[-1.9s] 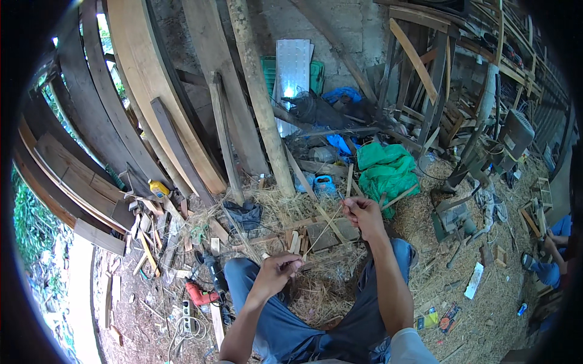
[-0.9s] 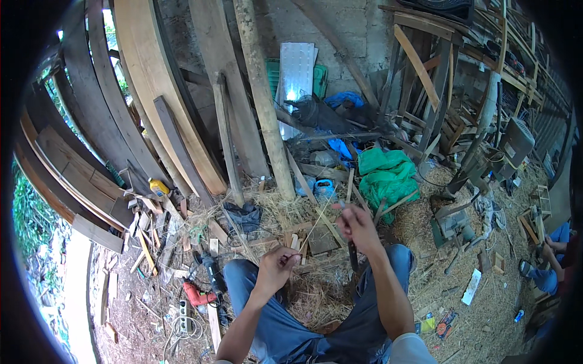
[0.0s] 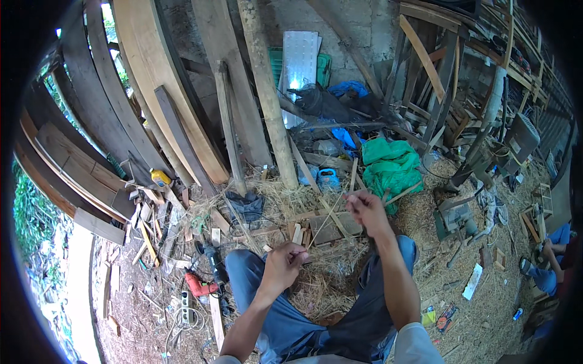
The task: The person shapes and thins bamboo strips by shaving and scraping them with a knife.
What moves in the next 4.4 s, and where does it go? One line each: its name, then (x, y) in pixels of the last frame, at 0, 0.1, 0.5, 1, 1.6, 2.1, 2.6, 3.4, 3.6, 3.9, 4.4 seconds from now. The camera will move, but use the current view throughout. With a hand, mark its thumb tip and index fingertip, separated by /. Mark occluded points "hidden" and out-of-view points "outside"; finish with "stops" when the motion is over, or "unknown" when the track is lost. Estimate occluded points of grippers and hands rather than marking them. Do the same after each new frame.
thin bamboo strip: (324, 222) (322, 217) (325, 219) (321, 223) (277, 203) (269, 200) (273, 209) (304, 225) (314, 230) stops
knife: (356, 209) (340, 223) (337, 221) (339, 219) (337, 209) (326, 226) (329, 217) (324, 221) (328, 225) stops
left hand: (304, 256)/(302, 252) (303, 253)/(300, 248) (306, 253)/(305, 247) (300, 256)/(299, 252) (291, 231)/(289, 228) (291, 216)/(291, 213) (231, 197)/(234, 197) (303, 228)/(306, 223) (310, 239)/(313, 234) (308, 243)/(311, 240) (309, 243)/(314, 242)
right hand: (347, 200)/(342, 201) (335, 210)/(329, 210) (330, 212)/(328, 216) (333, 206)/(330, 212) (334, 210)/(330, 211) (315, 226)/(316, 224) (323, 218)/(324, 219) (321, 219)/(314, 215) (324, 221)/(319, 219) (317, 227)/(313, 225) (320, 225)/(317, 225)

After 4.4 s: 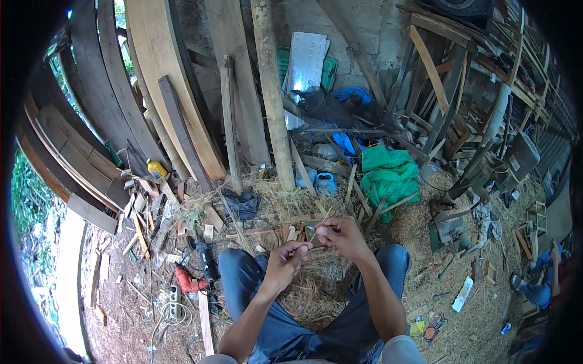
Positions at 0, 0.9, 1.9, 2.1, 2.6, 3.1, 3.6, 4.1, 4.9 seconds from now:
thin bamboo strip: (314, 237) (325, 231) (319, 222) (321, 228) (320, 227) (300, 225) (319, 229) (317, 239) (314, 237)
knife: (323, 233) (344, 225) (319, 237) (335, 223) (353, 211) (344, 214) (327, 227) (326, 229) (330, 222)
left hand: (306, 247)/(311, 246) (303, 257)/(305, 258) (298, 256)/(301, 257) (299, 257)/(302, 258) (293, 259)/(295, 261) (285, 254)/(286, 253) (291, 260)/(297, 254) (301, 263)/(308, 262) (299, 256)/(299, 254)
right hand: (318, 229)/(315, 229) (333, 214)/(334, 223) (318, 227)/(319, 231) (324, 222)/(325, 228) (344, 201)/(341, 207) (340, 213)/(333, 209) (327, 222)/(321, 225) (327, 227)/(323, 234) (336, 217)/(336, 225)

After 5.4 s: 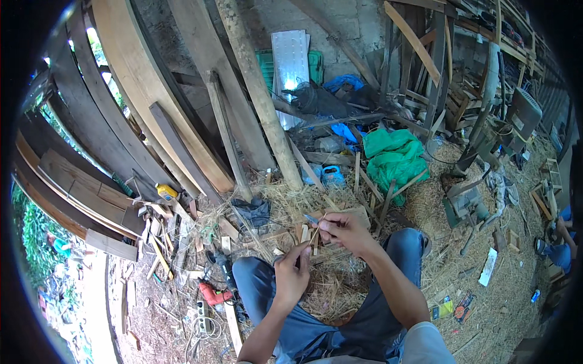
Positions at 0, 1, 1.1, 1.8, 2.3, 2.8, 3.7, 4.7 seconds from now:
thin bamboo strip: (315, 234) (304, 228) (307, 229) (310, 230) (324, 223) (316, 244) (325, 229) (318, 244)
knife: (323, 226) (339, 217) (330, 224) (324, 227) (317, 240) (381, 200) (338, 226) (382, 197)
left hand: (307, 252)/(306, 247) (294, 252)/(295, 250) (297, 252)/(298, 249) (299, 250)/(304, 251) (306, 254)/(307, 250) (301, 269)/(302, 268) (310, 257)/(311, 257) (303, 270)/(308, 276)
right hand: (321, 224)/(316, 225) (336, 210)/(332, 214) (325, 219)/(321, 221) (323, 220)/(318, 222) (315, 235)/(314, 239) (368, 184)/(367, 191) (330, 219)/(328, 224) (372, 184)/(368, 186)

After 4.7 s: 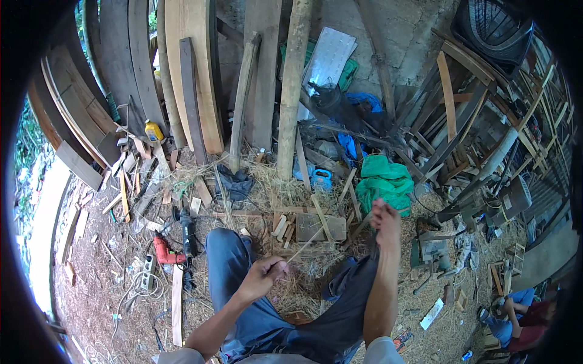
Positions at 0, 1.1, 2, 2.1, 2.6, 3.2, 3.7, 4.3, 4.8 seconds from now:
thin bamboo strip: (309, 241) (321, 229) (307, 216) (309, 224) (318, 228) (321, 233) (301, 226) (317, 228) (321, 218)
knife: (377, 219) (323, 238) (340, 228) (313, 237) (319, 234) (339, 229) (366, 220) (333, 226) (314, 231)
left hand: (286, 262)/(288, 269) (296, 253)/(295, 251) (294, 240)/(298, 240) (294, 242)/(296, 242) (300, 246)/(302, 245) (298, 251)/(300, 253) (282, 247)/(287, 254) (294, 250)/(295, 252) (289, 247)/(296, 241)
right hand: (372, 205)/(368, 205) (317, 230)/(317, 232) (335, 217)/(333, 216) (311, 231)/(306, 231) (316, 229)/(314, 233) (335, 217)/(329, 220) (366, 205)/(360, 206) (331, 217)/(324, 219) (311, 224)/(310, 232)

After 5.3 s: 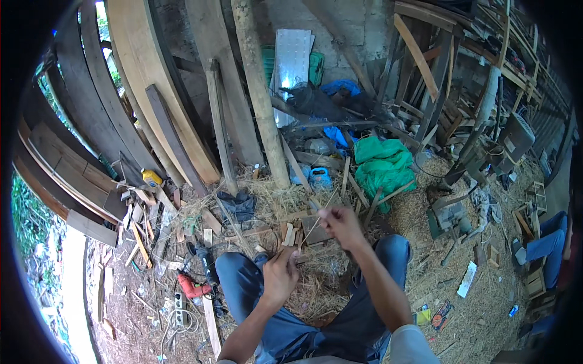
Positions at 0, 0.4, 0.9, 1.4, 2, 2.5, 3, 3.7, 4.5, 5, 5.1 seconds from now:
thin bamboo strip: (317, 221) (313, 224) (298, 211) (310, 210) (314, 221) (316, 215) (316, 218) (312, 230) (299, 227) (305, 238) (306, 232)
knife: (326, 217) (320, 227) (347, 205) (303, 236) (326, 214) (314, 227) (313, 231) (349, 209) (322, 221) (331, 214) (335, 210)
left hand: (290, 257)/(295, 252) (284, 262)/(288, 256) (288, 251)/(292, 252) (294, 245)/(298, 248) (296, 251)/(296, 250) (295, 248)/(295, 246) (295, 251)/(295, 253) (283, 255)/(287, 264) (294, 233)/(292, 227) (288, 252)/(298, 257) (292, 252)/(299, 255)
right hand: (319, 216)/(319, 223) (322, 214)/(321, 220) (344, 200)/(340, 202) (302, 237)/(297, 240) (317, 219)/(314, 224) (305, 230)/(303, 236) (310, 226)/(307, 232) (343, 200)/(339, 205) (310, 228)/(309, 226) (324, 219)/(325, 219) (327, 213)/(328, 212)

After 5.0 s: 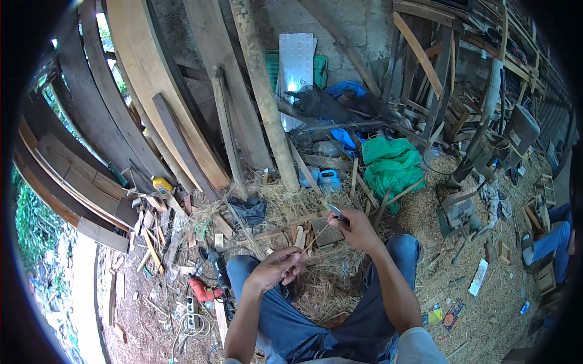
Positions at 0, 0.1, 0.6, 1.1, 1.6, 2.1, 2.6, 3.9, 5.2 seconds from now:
knife: (340, 215) (344, 210) (317, 235) (322, 234) (327, 218) (318, 234) (321, 228) (321, 234) (345, 220)
right hand: (333, 220)/(334, 219) (336, 214)/(337, 212) (317, 233)/(315, 237) (319, 231)/(322, 239) (316, 227)/(319, 236) (316, 230)/(315, 236) (316, 231)/(315, 238) (315, 229)/(317, 237) (340, 208)/(333, 209)

